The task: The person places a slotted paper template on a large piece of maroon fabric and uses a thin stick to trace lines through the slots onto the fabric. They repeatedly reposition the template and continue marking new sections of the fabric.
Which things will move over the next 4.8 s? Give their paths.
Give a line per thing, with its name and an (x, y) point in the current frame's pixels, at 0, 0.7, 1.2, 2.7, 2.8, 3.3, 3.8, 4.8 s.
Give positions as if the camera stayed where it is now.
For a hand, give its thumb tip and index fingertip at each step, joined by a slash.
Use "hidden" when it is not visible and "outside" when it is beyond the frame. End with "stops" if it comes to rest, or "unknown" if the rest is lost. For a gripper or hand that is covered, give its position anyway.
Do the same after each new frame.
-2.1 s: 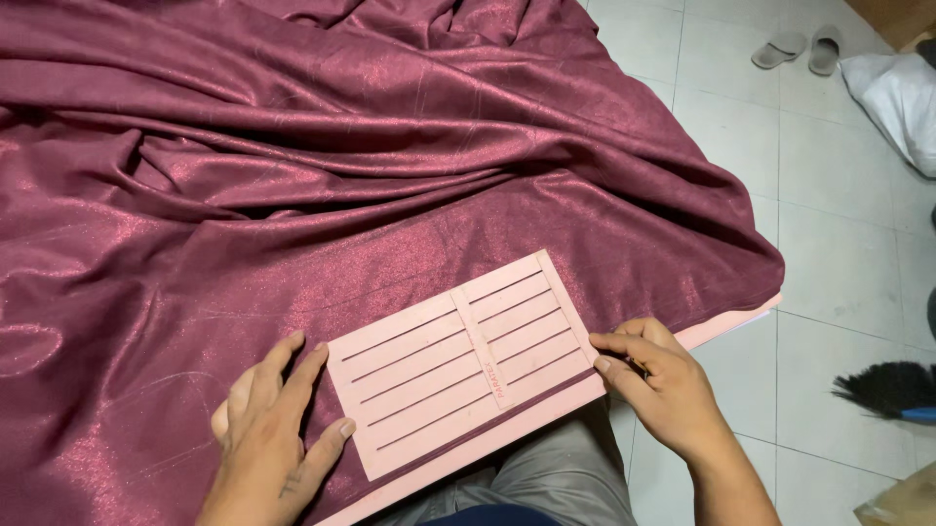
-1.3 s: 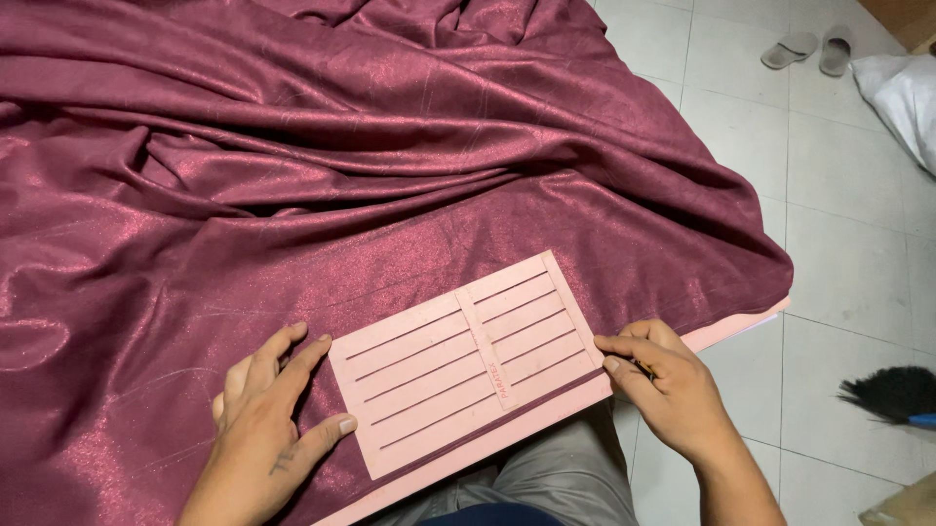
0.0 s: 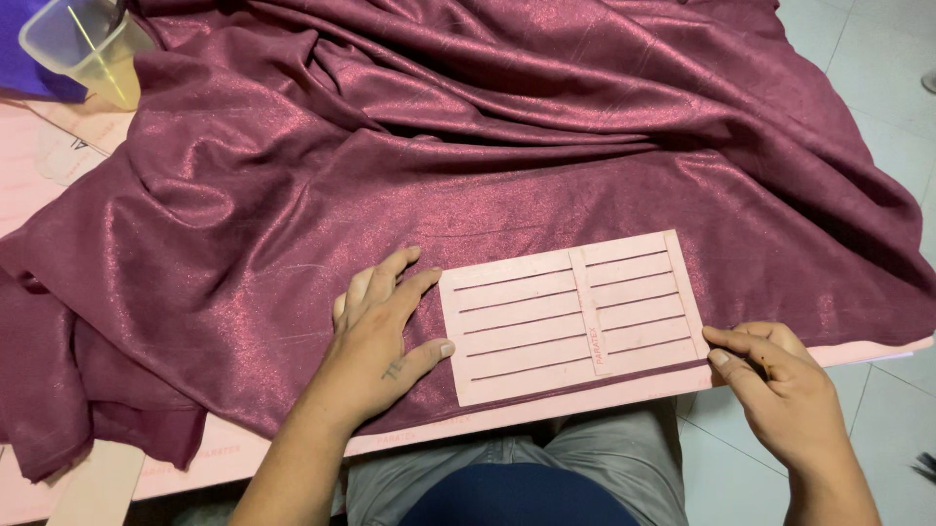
pink slotted paper template: (573, 317) (548, 294) (542, 273) stops
thin golden marking stick: (752, 362) (723, 349) (719, 319) (680, 251) (677, 250) (688, 269) (703, 308) (693, 255)
left hand: (449, 354)/(437, 278) (510, 349)/(515, 323) (512, 342)/(594, 277) (543, 320)/(620, 248) (546, 317)/(620, 247) (544, 336)/(640, 272) (550, 345)/(648, 300) (554, 343)/(653, 306)
right hand: (718, 358)/(709, 332) (693, 344)/(684, 320) (735, 317)/(691, 309) (665, 246)/(654, 245) (664, 246)/(651, 241) (675, 264)/(665, 265) (687, 304)/(677, 308) (676, 253)/(673, 255)

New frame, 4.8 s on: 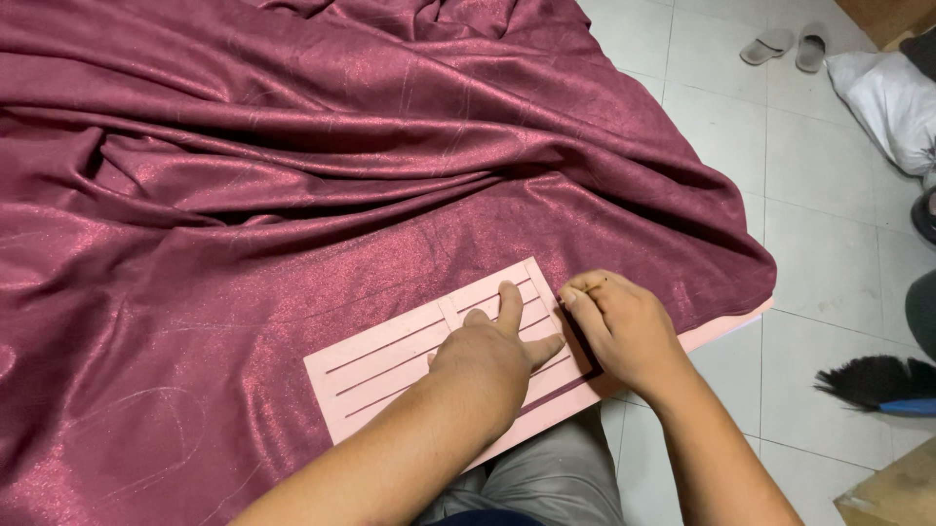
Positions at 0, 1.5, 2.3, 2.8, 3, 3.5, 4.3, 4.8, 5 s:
thin golden marking stick: (585, 291) (578, 388) (541, 413) (526, 413) (570, 390) (527, 413) (468, 444) (425, 468) (431, 468)
left hand: (476, 413)/(562, 347) (457, 426)/(563, 363) (499, 410)/(504, 394) (474, 393)/(488, 361) (454, 414)/(484, 391) (405, 434)/(479, 380) (412, 430)/(480, 376) (408, 442)/(477, 379) (405, 440)/(476, 380)
right hand: (570, 294)/(569, 293) (567, 392)/(561, 390) (531, 418)/(521, 414) (515, 418)/(511, 418) (557, 393)/(553, 388) (512, 415)/(505, 413) (457, 454)/(447, 444) (422, 481)/(410, 470) (425, 482)/(412, 472)

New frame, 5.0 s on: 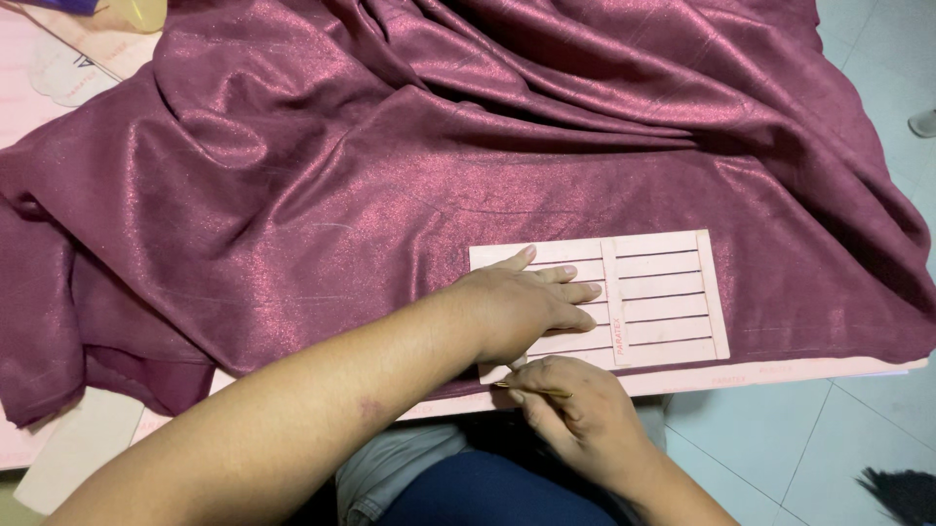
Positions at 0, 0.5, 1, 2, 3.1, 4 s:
thin golden marking stick: (532, 389) (517, 388) (615, 376) (535, 316) (503, 283) (511, 377)
left hand: (506, 358)/(588, 329) (509, 358)/(586, 331) (543, 354)/(598, 348) (560, 418)/(573, 375) (554, 447)/(574, 403) (558, 445)/(574, 408)
right hand: (523, 399)/(514, 385) (515, 405)/(509, 391) (601, 382)/(604, 373) (533, 322)/(528, 307) (502, 299)/(504, 286) (509, 389)/(509, 374)

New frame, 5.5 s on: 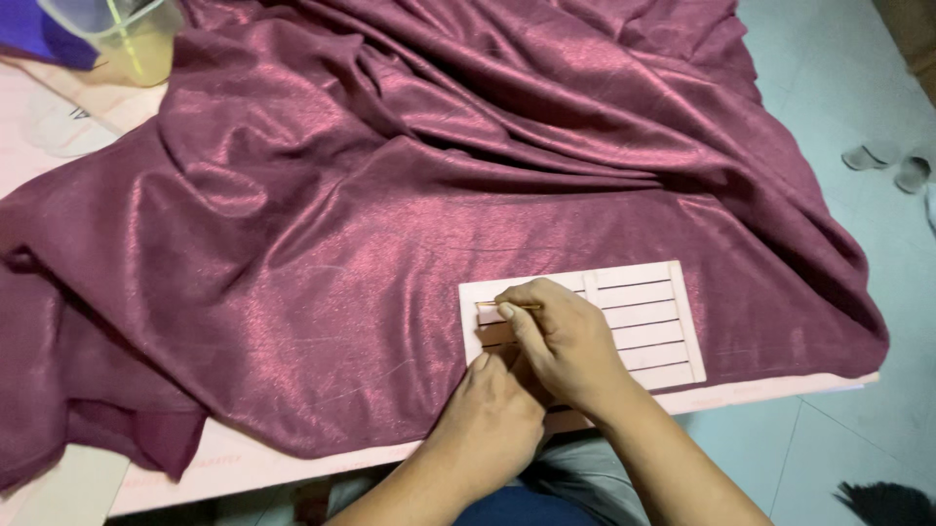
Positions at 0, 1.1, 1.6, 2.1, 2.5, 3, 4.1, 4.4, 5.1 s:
thin golden marking stick: (512, 305) (609, 288) (526, 304) (681, 281) (742, 300) (685, 332) (682, 296) (741, 326) (713, 304)
left hand: (532, 418)/(525, 415) (543, 400)/(565, 366) (543, 400)/(544, 386) (552, 382)/(574, 320) (563, 378)/(580, 288) (572, 376)/(577, 294) (573, 380)/(574, 299) (569, 381)/(568, 302) (559, 381)/(568, 304)
right hand: (506, 308)/(510, 302) (598, 286)/(601, 283) (522, 308)/(527, 303) (696, 277)/(683, 277) (760, 285)/(738, 290) (705, 320)/(676, 320) (693, 292)/(674, 291) (758, 313)/(740, 300) (760, 273)/(718, 267)

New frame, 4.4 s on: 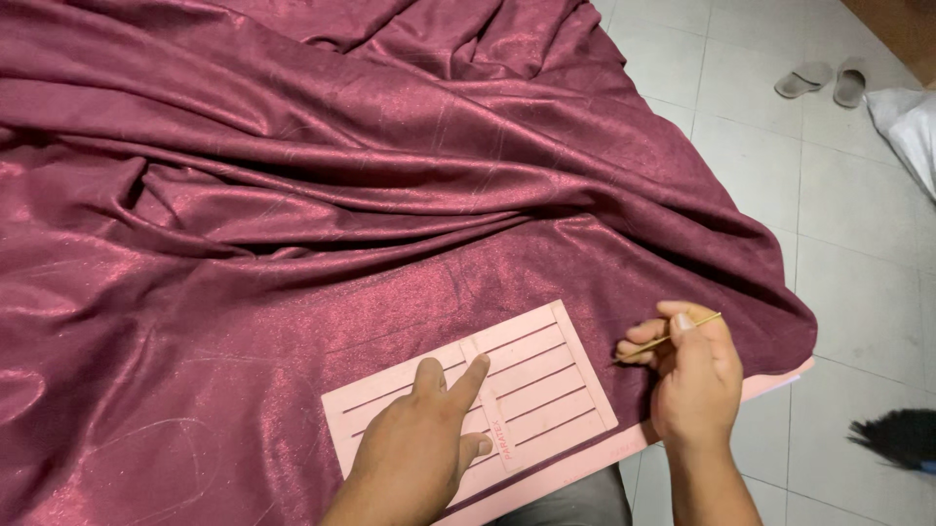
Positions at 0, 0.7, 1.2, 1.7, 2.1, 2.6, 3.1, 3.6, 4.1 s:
thin golden marking stick: (668, 336) (632, 322) (586, 311) (561, 317) (516, 338) (583, 310) (598, 324) (598, 334) (577, 336)
left hand: (489, 455)/(479, 359) (479, 456)/(479, 362) (487, 451)/(487, 362) (493, 448)/(492, 361) (493, 448)/(494, 360) (495, 446)/(495, 363) (493, 448)/(497, 368) (492, 450)/(494, 370) (494, 445)/(483, 393)
right hand: (681, 320)/(662, 308) (669, 280)/(630, 280) (589, 299)/(580, 305) (545, 314)/(543, 320) (515, 330)/(514, 333) (571, 303)/(570, 309) (603, 311)/(596, 316) (587, 325)/(587, 329) (562, 328)/(570, 330)

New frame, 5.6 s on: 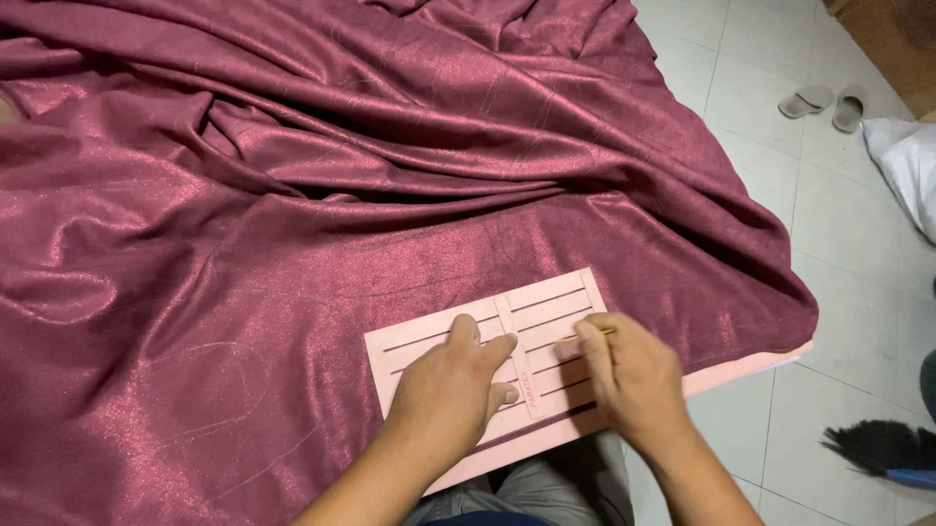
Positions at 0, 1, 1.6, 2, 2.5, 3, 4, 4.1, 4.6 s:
thin golden marking stick: (586, 335) (589, 367) (615, 361) (639, 354) (619, 360) (582, 402) (578, 400) (632, 376) (570, 398)
left hand: (514, 400)/(512, 339) (514, 401)/(512, 340) (514, 401)/(513, 342) (512, 399)/(514, 338) (515, 400)/(516, 336) (514, 400)/(514, 339) (514, 398)/(516, 336) (507, 396)/(514, 337) (451, 406)/(472, 384)
right hand: (583, 327)/(585, 330) (583, 366)/(570, 367) (594, 354)/(596, 356) (616, 347)/(617, 349) (605, 354)/(606, 354) (572, 400)/(565, 396) (572, 393)/(573, 381) (609, 374)/(610, 366) (559, 403)/(553, 391)

